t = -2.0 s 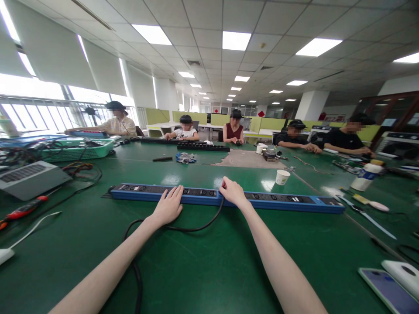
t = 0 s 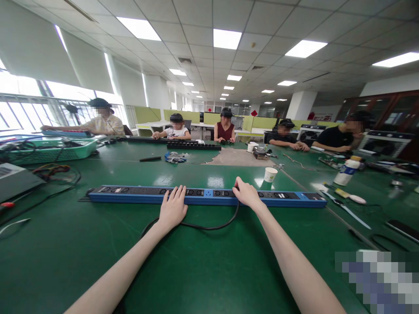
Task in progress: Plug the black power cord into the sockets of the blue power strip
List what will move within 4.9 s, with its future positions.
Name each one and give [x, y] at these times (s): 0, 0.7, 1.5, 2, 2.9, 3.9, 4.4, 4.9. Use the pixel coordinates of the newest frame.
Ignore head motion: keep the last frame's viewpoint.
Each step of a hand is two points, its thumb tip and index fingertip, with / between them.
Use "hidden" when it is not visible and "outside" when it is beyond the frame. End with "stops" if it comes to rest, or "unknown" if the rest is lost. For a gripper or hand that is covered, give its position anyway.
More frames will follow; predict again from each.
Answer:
black power cord: [193, 227] [192, 227] [203, 225] [193, 212] stops
right hand: [235, 188]/[235, 187] [234, 191]/[234, 189] [263, 192]/[262, 188] [256, 185]/[259, 189] [252, 185]/[257, 189] stops

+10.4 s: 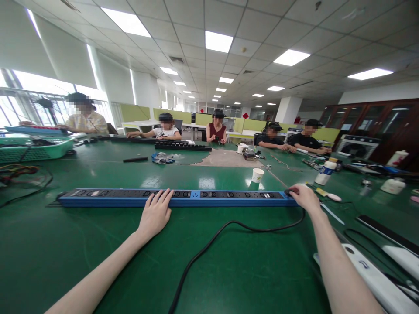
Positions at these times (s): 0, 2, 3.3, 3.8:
black power cord: [229, 222] [228, 217] [239, 220] [240, 222]
right hand: [291, 192]/[290, 190] [301, 190]/[302, 191] [285, 184]/[289, 185] [287, 191]/[293, 194]

